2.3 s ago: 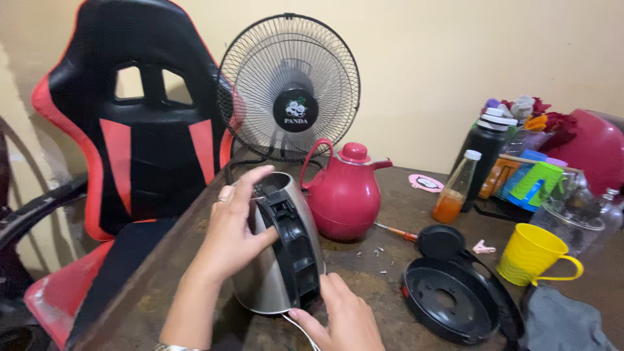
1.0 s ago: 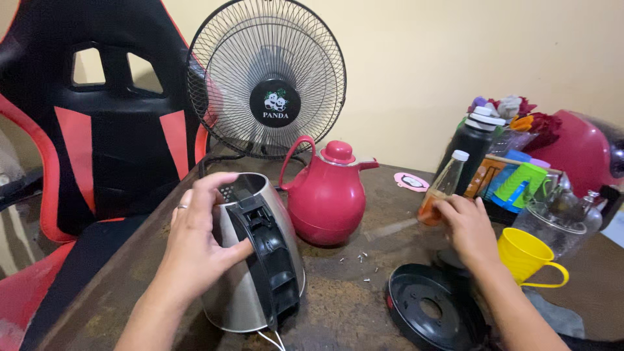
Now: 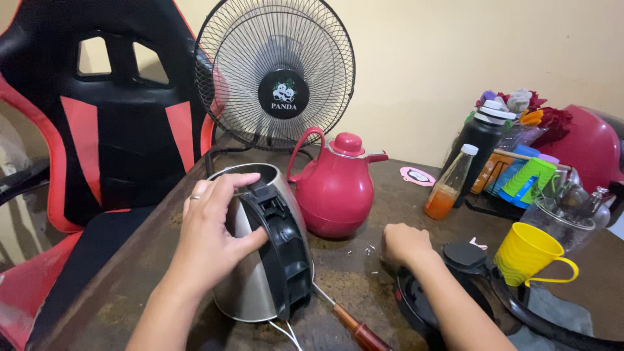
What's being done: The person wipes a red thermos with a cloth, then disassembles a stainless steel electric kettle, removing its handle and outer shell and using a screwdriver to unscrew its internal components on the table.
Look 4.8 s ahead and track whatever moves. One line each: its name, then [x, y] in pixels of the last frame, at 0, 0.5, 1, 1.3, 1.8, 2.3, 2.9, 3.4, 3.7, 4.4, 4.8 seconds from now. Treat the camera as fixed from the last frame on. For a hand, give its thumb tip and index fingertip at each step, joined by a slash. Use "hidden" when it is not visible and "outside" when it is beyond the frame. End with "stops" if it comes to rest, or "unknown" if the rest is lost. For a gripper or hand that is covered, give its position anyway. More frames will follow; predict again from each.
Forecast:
orange-handled screwdriver: [346, 318] [346, 318] [346, 318] [346, 318] [346, 318] [346, 318] [346, 318] [342, 311] [386, 294] [425, 208] [437, 246]
black plastic kettle handle: [283, 249] [280, 246] [280, 247] [281, 247] [273, 255] [274, 269] [281, 265] [281, 247] stops
small metal screw: hidden [358, 221] [331, 207] [333, 205] hidden hidden hidden hidden hidden hidden hidden
right hand: [390, 249]/[391, 244] [364, 227]/[359, 221] [338, 207]/[330, 200] [340, 204]/[332, 196] [280, 214]/[272, 185] [268, 218]/[248, 175] [277, 227]/[248, 176] [361, 329]/[372, 321] [430, 314]/[432, 307] [503, 269]/[519, 223] [530, 289]/[538, 246]

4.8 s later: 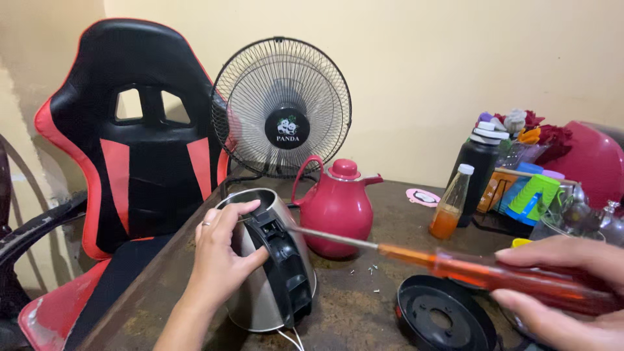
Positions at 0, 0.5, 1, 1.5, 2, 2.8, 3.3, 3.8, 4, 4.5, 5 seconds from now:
orange-handled screwdriver: [419, 257] [391, 252] [383, 252] [382, 256] [380, 258] [376, 261] [367, 245] [366, 252] [369, 252] [364, 250] [360, 253]
right hand: [507, 296]/[509, 254] [458, 284]/[463, 249] [449, 283]/[451, 247] [444, 285]/[449, 249] [441, 289]/[448, 254] [442, 291]/[452, 255] [447, 277]/[465, 237] [445, 297]/[467, 256] [441, 296]/[468, 252] [432, 298]/[459, 255] [421, 297]/[450, 253]

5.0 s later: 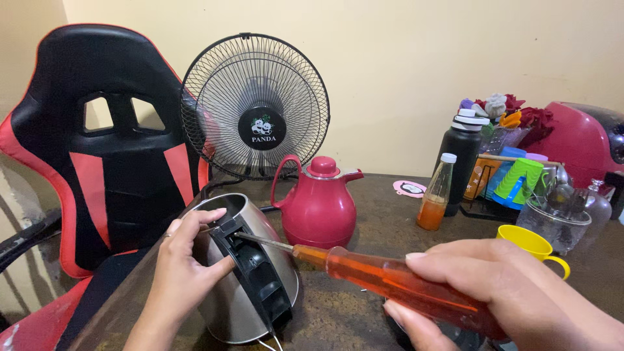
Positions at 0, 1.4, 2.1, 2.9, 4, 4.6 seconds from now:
orange-handled screwdriver: [327, 260] [323, 273] [315, 274] [300, 266] [327, 263] [357, 266]
right hand: [394, 303]/[421, 254] [391, 305]/[406, 276] [388, 330]/[385, 305] [333, 299]/[338, 257] [386, 294]/[398, 240] [429, 305]/[439, 241]

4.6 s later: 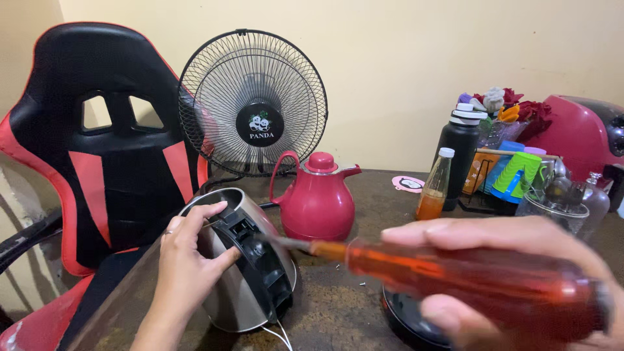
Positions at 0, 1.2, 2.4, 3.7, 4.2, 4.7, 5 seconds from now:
orange-handled screwdriver: [349, 254] [385, 274] [358, 318] stops
black plastic kettle handle: [255, 261] [263, 250] hidden hidden hidden hidden hidden
stainless steel kettle body: [236, 270] [229, 264] [212, 247] stops
left hand: [240, 250]/[221, 205] [249, 242]/[239, 198] [291, 278]/[272, 230] [311, 298]/[312, 286] [312, 301]/[313, 289] [309, 296]/[310, 284] [317, 301]/[320, 293]
right hand: [421, 293]/[431, 231] [423, 292]/[425, 280] outside outside outside outside [384, 303]/[383, 297]

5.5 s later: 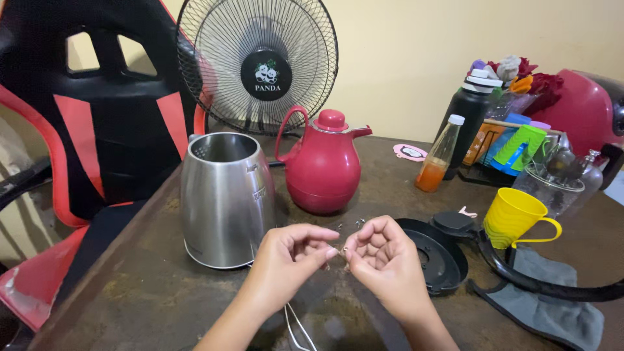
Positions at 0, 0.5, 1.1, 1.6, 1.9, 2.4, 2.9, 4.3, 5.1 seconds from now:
orange-handled screwdriver: [360, 268] [356, 265] [363, 225] [357, 223] [358, 223] [354, 222] [380, 210] [402, 201] [405, 199]
black plastic kettle handle: hidden hidden hidden hidden hidden hidden [244, 340] [263, 180] [253, 265]
small metal screw: [341, 252] [301, 230] [252, 204] [246, 194] [249, 199] [247, 189] [282, 157] [315, 137] [324, 135]
left hand: [333, 255]/[338, 245] [310, 232]/[313, 231] [229, 194]/[235, 195] [237, 196]/[245, 199] [240, 198]/[245, 202] [235, 194]/[245, 192] [269, 338]/[276, 319] [230, 160]/[252, 118] [280, 231]/[317, 205]
right hand: [350, 257]/[361, 240] [358, 276]/[368, 261] [393, 246]/[388, 218] [381, 244]/[377, 214] [384, 244]/[380, 214] [378, 245]/[375, 213] [395, 231]/[398, 204] [413, 226]/[419, 199] [417, 225]/[423, 199]

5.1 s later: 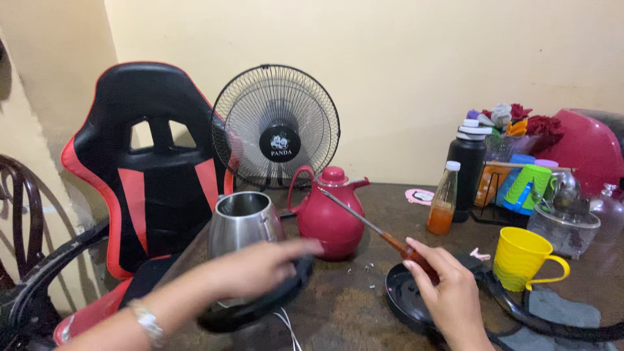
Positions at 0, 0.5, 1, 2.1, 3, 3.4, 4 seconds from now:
orange-handled screwdriver: [394, 242] [392, 246] [392, 247] [391, 244] [367, 254] [356, 262] [341, 264]
black plastic kettle handle: [263, 302] [316, 339] [316, 319] [261, 240] [272, 252] [254, 254] [269, 249]
stainless steel kettle body: [244, 232] [244, 232] [244, 232] [234, 264] [244, 261] [249, 254] [249, 254]
small metal screw: [322, 190] [319, 193] [321, 196] [319, 193] [279, 215] [269, 226] [267, 219]
left hand: [287, 273]/[318, 250] [308, 314]/[335, 288] [281, 314]/[284, 288] [247, 226]/[239, 189] [261, 242]/[252, 205] [242, 243]/[235, 208] [256, 235]/[249, 203]
right hand: [408, 265]/[411, 241] [405, 266]/[408, 243] [405, 267]/[408, 245] [406, 266]/[409, 242] [384, 275]/[385, 245] [374, 283]/[377, 252] [361, 289]/[367, 261]

